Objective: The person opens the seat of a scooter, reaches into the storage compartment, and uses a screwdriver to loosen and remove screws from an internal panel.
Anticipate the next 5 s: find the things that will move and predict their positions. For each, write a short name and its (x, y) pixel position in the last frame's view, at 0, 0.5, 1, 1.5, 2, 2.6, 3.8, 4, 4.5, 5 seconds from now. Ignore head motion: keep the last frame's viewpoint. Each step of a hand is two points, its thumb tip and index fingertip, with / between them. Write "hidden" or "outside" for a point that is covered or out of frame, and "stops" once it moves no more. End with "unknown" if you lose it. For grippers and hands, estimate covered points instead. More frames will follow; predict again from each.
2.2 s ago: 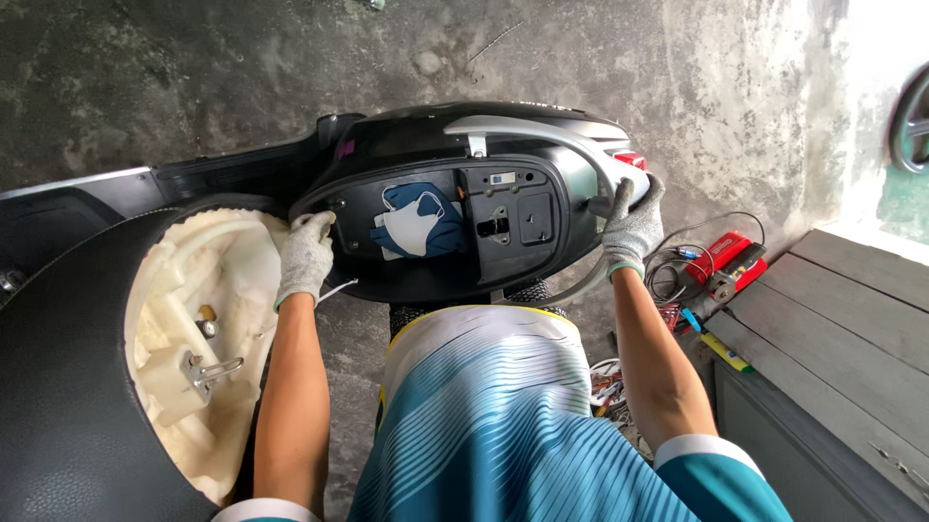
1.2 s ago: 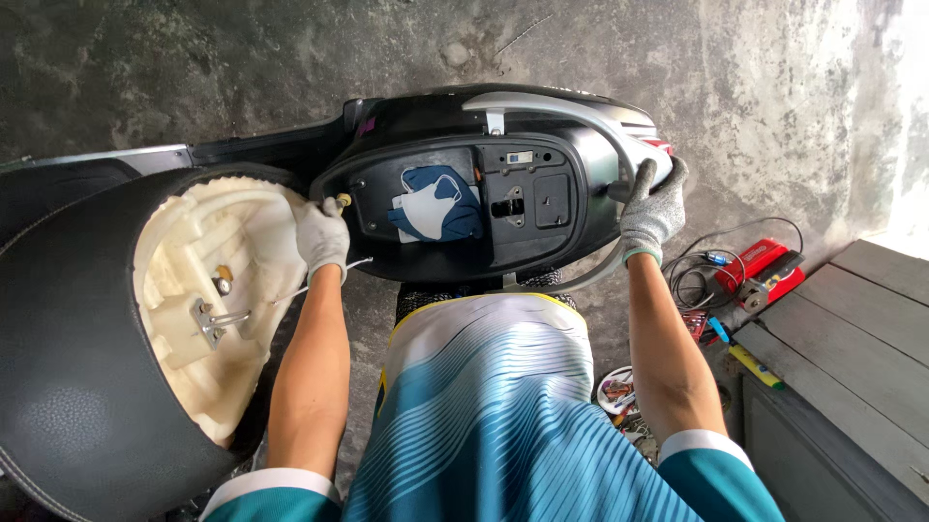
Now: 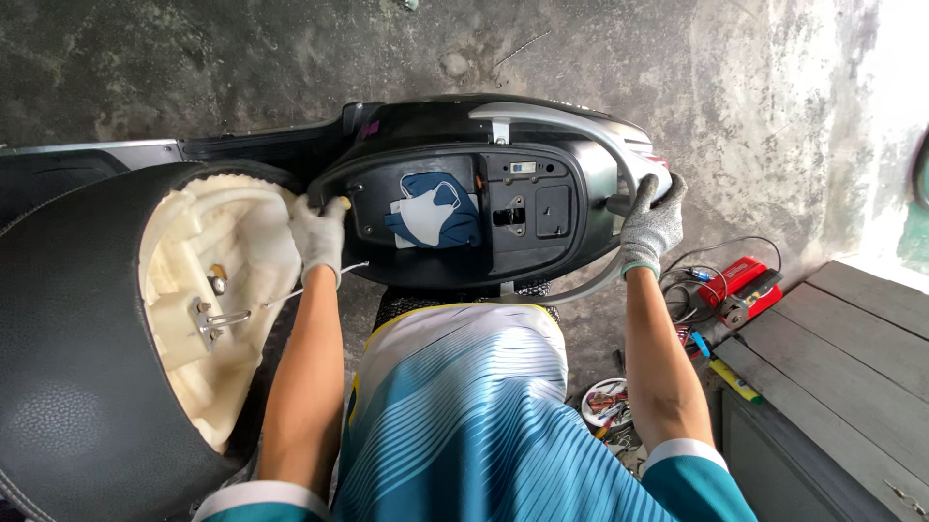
black scooter seat with cream underside: (152, 326) (154, 320) (148, 322) (154, 313) (136, 304) (138, 314) (127, 318) (120, 320) (116, 319) (108, 319)
left hand: (330, 202)/(319, 203) (309, 192)/(338, 205) (329, 213)/(322, 198) (358, 216)/(340, 209) (361, 215)/(342, 201) (363, 219)/(343, 203) (360, 222)/(347, 210) (357, 222)/(343, 209) (347, 215)/(331, 211) (337, 216)/(332, 200)
right hand: (651, 175)/(671, 174) (651, 182)/(681, 179) (574, 215)/(598, 198) (562, 211)/(604, 211) (584, 203)/(605, 213) (592, 199)/(585, 200) (592, 212)/(577, 209) (586, 208)/(572, 207) (587, 199)/(572, 202) (587, 204)/(569, 198)

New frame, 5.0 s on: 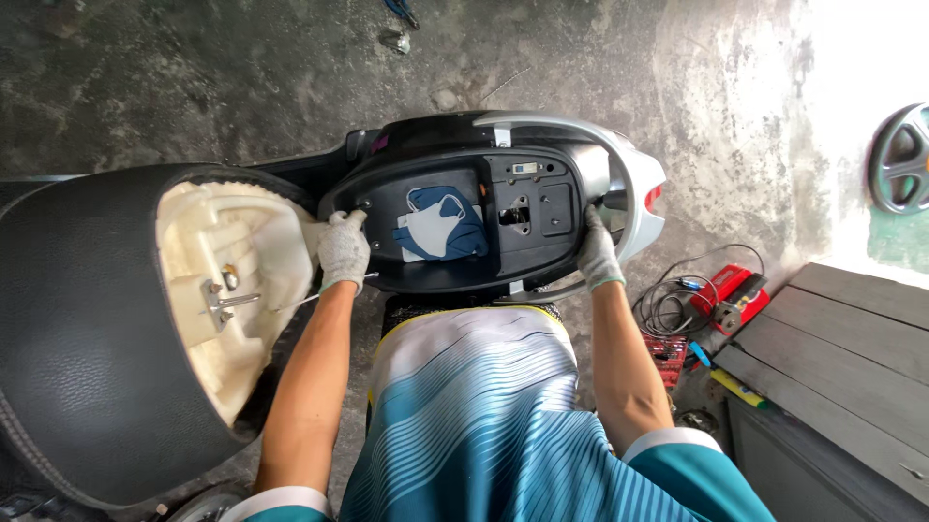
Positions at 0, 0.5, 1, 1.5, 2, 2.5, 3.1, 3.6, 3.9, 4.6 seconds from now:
black scooter seat with cream underside: (160, 316) (163, 316) (172, 310) (165, 317) (180, 317) (184, 302) (191, 325) (176, 315) stops
left hand: (364, 225)/(358, 211) (369, 240)/(362, 217) (352, 216)/(347, 221) (349, 212)/(330, 219) (348, 221)/(338, 215) (349, 213)/(336, 194) (322, 206)/(358, 213) (354, 234)/(364, 233) (358, 234)/(350, 219) (354, 223)/(368, 250)
right hand: (593, 204)/(576, 202) (579, 212)/(588, 222) (573, 209)/(586, 224) (571, 207)/(589, 219) (574, 213)/(591, 224) (573, 208)/(588, 220) (575, 207)/(592, 222) (384, 214)/(370, 234) (373, 220)/(364, 233) (373, 218)/(364, 229)

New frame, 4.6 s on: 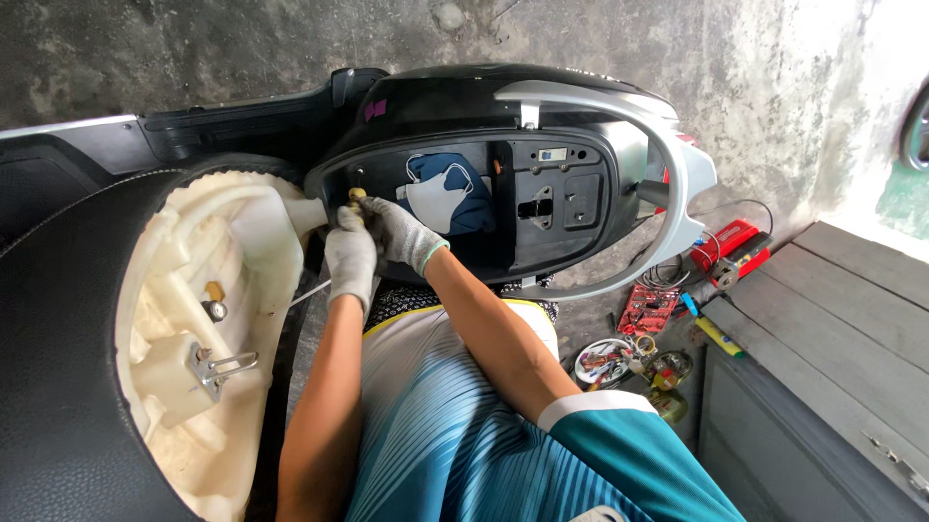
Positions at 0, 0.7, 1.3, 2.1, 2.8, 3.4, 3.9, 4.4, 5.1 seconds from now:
yellow and black screwdriver: (356, 199) (344, 208) (346, 206) (341, 199) (350, 199) (354, 210) (364, 218) (366, 239) (390, 281)
left hand: (348, 204)/(364, 234) (345, 218)/(330, 220) (325, 213)/(334, 237) (323, 202)/(320, 228) (344, 205)/(327, 221) (360, 235)/(343, 222) (373, 248)/(345, 228) (351, 250)/(367, 261) (401, 315)/(394, 308)
right hand: (369, 195)/(359, 208) (352, 202)/(343, 214) (348, 213)/(336, 222) (348, 214)/(328, 223) (360, 199)/(330, 224) (367, 202)/(344, 218) (358, 224)/(347, 235) (430, 252)/(425, 258) (591, 193)/(621, 182)

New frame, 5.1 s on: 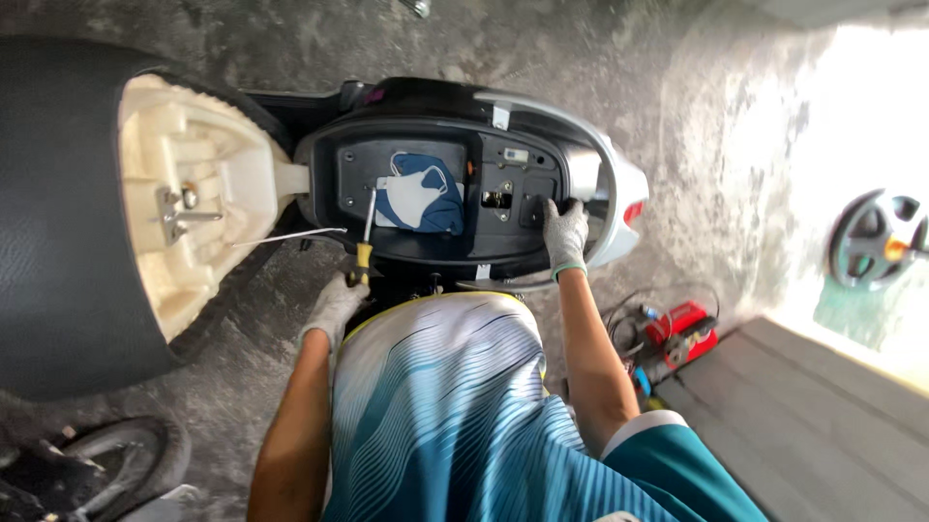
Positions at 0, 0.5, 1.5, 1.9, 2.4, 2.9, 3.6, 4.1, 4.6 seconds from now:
yellow and black screwdriver: (363, 257) (395, 251) (549, 188) (552, 190) (557, 185) (557, 180) (551, 172) (550, 177) (564, 183)
black plastic storage tub: (446, 196) (461, 196) (463, 204) stops
left hand: (366, 288)/(362, 285) (402, 278)/(391, 265) (544, 208)/(530, 185) (549, 212)/(531, 188) (555, 207)/(538, 185) (540, 206)/(549, 171) (546, 193)/(531, 160) (544, 157)/(518, 163) (561, 204)/(563, 163)
right hand: (547, 203)/(575, 201) (565, 200)/(566, 202) (551, 188)/(546, 184) (549, 187)/(544, 184) (550, 183)/(545, 180) (554, 182)/(550, 176) (558, 172)/(553, 173) (551, 185)/(563, 160) (540, 195)/(556, 161)

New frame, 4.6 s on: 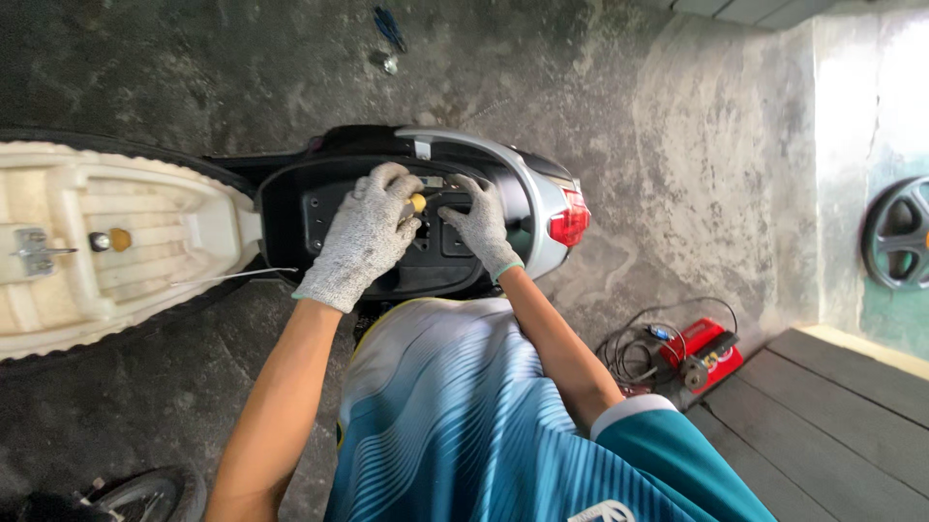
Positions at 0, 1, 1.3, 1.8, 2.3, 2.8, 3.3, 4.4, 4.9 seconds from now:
left hand: (416, 223)/(410, 184) (398, 239)/(416, 234) (418, 208)/(392, 215) (392, 217)/(419, 203) (414, 233)/(424, 191) (423, 218)/(398, 191) (415, 214)/(393, 194) (403, 218)/(423, 204) (421, 211)/(402, 180)
right hand: (442, 216)/(453, 181) (430, 216)/(441, 200) stops

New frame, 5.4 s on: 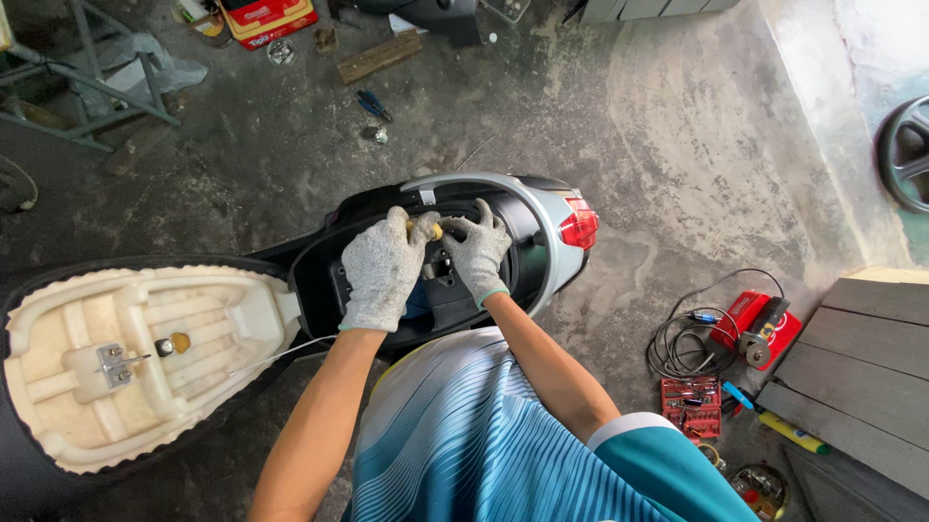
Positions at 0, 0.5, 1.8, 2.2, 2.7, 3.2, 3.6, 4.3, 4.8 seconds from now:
yellow and black screwdriver: (433, 231) (432, 216) hidden (428, 202) (430, 225) (421, 227) (414, 228) (415, 228) (413, 220)
left hand: (439, 222)/(407, 223) (443, 230)/(421, 216) (430, 186)/(401, 189) (440, 212)/(422, 205) (447, 197)/(409, 217) (435, 213)/(430, 199) (417, 239)/(395, 198) (423, 234)/(391, 206) (410, 205)/(385, 212)
right hand: (443, 237)/(447, 223) (450, 236)/(457, 221) (432, 216)/(439, 203) (446, 225)/(450, 210) (445, 224)/(453, 207) (451, 233)/(453, 212) (459, 237)/(456, 200) (463, 234)/(464, 206) (463, 233)/(465, 210)

